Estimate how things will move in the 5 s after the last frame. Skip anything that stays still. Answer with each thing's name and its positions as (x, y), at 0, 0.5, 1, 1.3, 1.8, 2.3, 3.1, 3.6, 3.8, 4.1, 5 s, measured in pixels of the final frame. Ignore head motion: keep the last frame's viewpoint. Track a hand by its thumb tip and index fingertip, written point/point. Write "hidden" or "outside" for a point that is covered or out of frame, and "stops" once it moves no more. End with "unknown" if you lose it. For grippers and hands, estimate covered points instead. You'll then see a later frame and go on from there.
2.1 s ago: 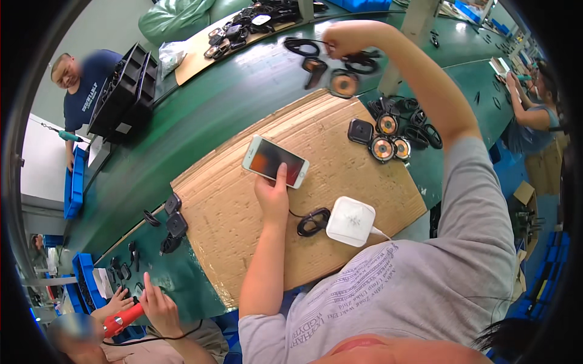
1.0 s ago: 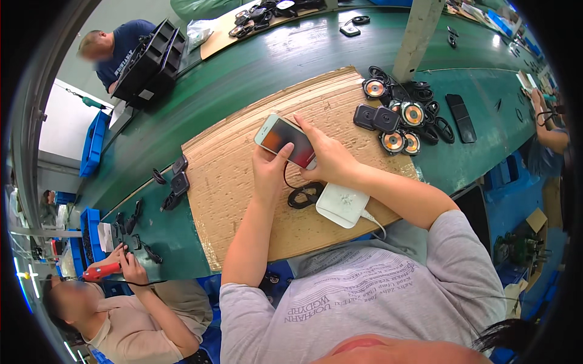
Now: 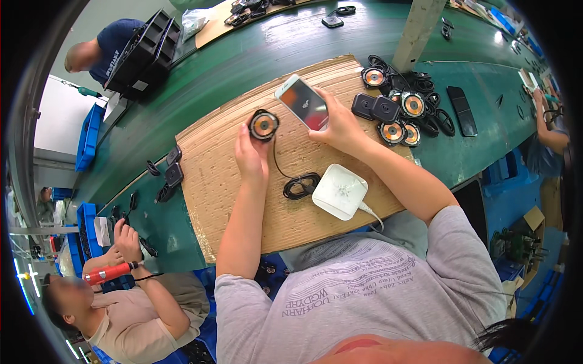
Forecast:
white smartphone: (303, 103) (311, 115) stops
white square USB power hub: (340, 191) (340, 191) (365, 180) (361, 179) (360, 175) (363, 173) (369, 176) (372, 174) (370, 177) (373, 179) (356, 175)
black wireless charger with coiled cable: (263, 125) (254, 139) (248, 143) (287, 254) hidden hidden hidden hidden hidden hidden hidden
black wireless charger with coiled cable: (332, 21) (332, 21) (332, 21) (332, 21) (332, 21) (332, 21) (332, 21) (332, 21) (332, 21) (301, 3) (267, 181)
left hand: (243, 127)/(253, 116) (294, 184)/(293, 177) (278, 177)/(280, 171) (154, 94)/(178, 93) unknown
right hand: (311, 133)/(316, 93) (324, 177)/(315, 139) (362, 198)/(359, 158) (357, 193)/(353, 161) (353, 190)/(351, 160) (355, 186)/(355, 157) (361, 194)/(358, 165) (365, 195)/(364, 162) (360, 199)/(369, 167) (361, 197)/(373, 168) (344, 179)/(341, 161)

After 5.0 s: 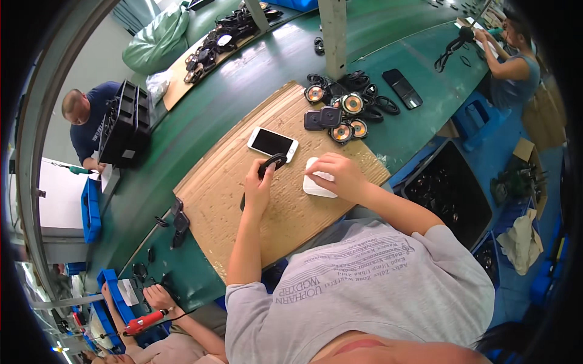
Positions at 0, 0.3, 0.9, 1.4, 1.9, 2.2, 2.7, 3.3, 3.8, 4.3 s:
white square USB power hub: (321, 178) (320, 181) (320, 181) (320, 181) (319, 177) (322, 182) (319, 182) (315, 186) stops
black wireless charger with coiled cable: (246, 200) (248, 201) (244, 200) (249, 201) (244, 208) (243, 211) (244, 214) (244, 212) (249, 219) (245, 220)
left hand: (273, 167)/(272, 166) (282, 170)/(283, 170) (282, 173)/(284, 170) (284, 172)/(287, 168) (291, 180)/(289, 178) (293, 189)/(291, 188) (294, 192)/(293, 191) (297, 201)/(296, 196) (301, 209)/(300, 202) (276, 178)/(266, 155)
right hand: (316, 184)/(308, 172) (302, 174)/(297, 166) (295, 170)/(292, 162) (291, 176)/(292, 171) (306, 187)/(302, 170) (333, 200)/(316, 173) (332, 198)/(314, 179) (329, 204)/(308, 183) (333, 207)/(309, 188) (323, 208)/(308, 182)

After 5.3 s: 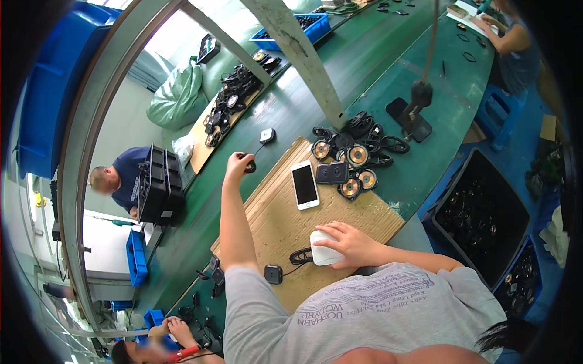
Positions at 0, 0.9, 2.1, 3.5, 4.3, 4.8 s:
black wireless charger with coiled cable: (267, 136) (251, 206) (243, 220) (254, 219) (276, 204) (303, 231)
left hand: (253, 158)/(248, 156) (288, 225)/(283, 221) (303, 230)/(303, 220) (309, 238)/(308, 238) (276, 185)/(270, 193) (293, 178)/(285, 173)
right hand: (334, 263)/(317, 242) (308, 217)/(302, 209) (307, 231)/(303, 229) (351, 259)/(329, 237) (324, 221)/(312, 205) (304, 203)/(299, 185)

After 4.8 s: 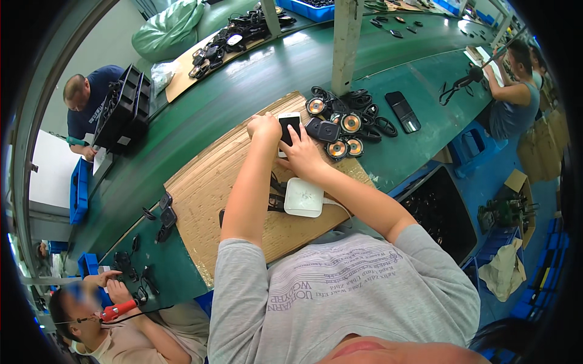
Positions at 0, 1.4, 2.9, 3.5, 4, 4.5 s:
white smartphone: (290, 132) (246, 141) (242, 148) (246, 142) (252, 139) (268, 138)
black wireless charger with coiled cable: (276, 182) (267, 187) (269, 189) (271, 190) (247, 155) (230, 155)
left hand: (273, 129)/(265, 123) (235, 152)/(251, 139) (245, 155)/(250, 146) (238, 156)/(252, 143) (236, 154)/(249, 141) (215, 169)/(197, 161)
right hand: (280, 156)/(280, 136) (257, 165)/(248, 141) (257, 173)/(250, 133) (257, 169)/(258, 129) (261, 165)/(263, 125) (277, 156)/(270, 125)

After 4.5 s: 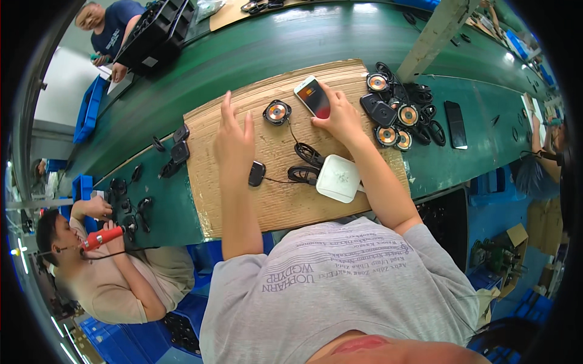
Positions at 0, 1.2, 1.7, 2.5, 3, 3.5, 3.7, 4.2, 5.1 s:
white smartphone: (314, 98) (306, 96) (323, 84) (296, 103) (294, 104) (299, 104) (315, 92) (341, 108) (341, 108)
black wireless charger with coiled cable: (256, 173) (289, 111) (294, 103) (285, 120) (281, 118) (281, 118) (264, 126) (265, 123) (270, 120)
left hand: (248, 115)/(229, 101) (274, 104)/(287, 91) (275, 106)/(283, 89) (275, 110)/(289, 97) (292, 113)/(294, 101) (292, 112)/(289, 101) (266, 111)/(265, 110) (296, 154)/(294, 140) (304, 156)/(305, 142)
right hand: (317, 120)/(319, 85) (302, 122)/(316, 84) (312, 115)/(323, 83) (295, 132)/(311, 90) (297, 132)/(309, 89) (299, 130)/(311, 87) (314, 121)/(325, 81) (321, 186)/(324, 146) unknown

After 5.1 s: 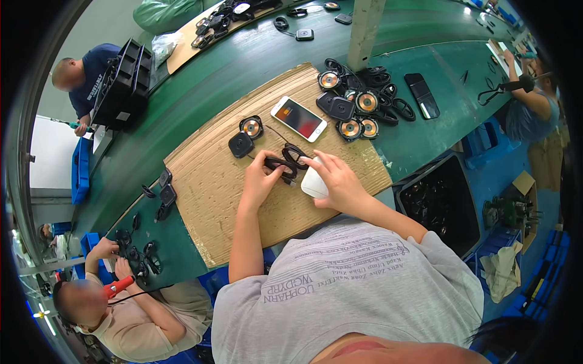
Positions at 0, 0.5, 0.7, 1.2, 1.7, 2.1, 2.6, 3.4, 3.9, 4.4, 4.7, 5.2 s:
white square USB power hub: (318, 186) (326, 189) (332, 177) (333, 175) (331, 176) (330, 174) (331, 172) (328, 168) (344, 172) stops
black wireless charger with coiled cable: (240, 145) (241, 145) (235, 142) (161, 178) (160, 191) stops
black wireless charger with coiled cable: (251, 127) (251, 127) (250, 128) (159, 166) (150, 171) stops
black wireless charger with coiled cable: (304, 35) (304, 35) (304, 35) (304, 35) (276, 41) (292, 30) (309, 6) (328, 22) (298, 101) (243, 174) (234, 164) hidden
black wireless charger with coiled cable: (332, 6) (332, 6) (332, 6) (332, 6) (332, 6) outside outside (366, 63) (357, 128) (230, 132) (253, 122) (256, 126)
black wireless charger with coiled cable: (343, 19) (343, 19) (343, 19) (343, 19) (343, 19) (343, 19) (332, 17) (358, 37) (350, 87) stops
left hand: (280, 170)/(277, 157) (279, 171)/(279, 158) (252, 172)/(250, 160) (169, 191)/(162, 170) (252, 49)/(258, 35) (270, 32)/(265, 26) (323, 20)/(314, 19) (330, 48)/(328, 45) (270, 94)/(265, 95) (223, 140)/(219, 142) (231, 138)/(234, 142) (251, 107)/(241, 113)

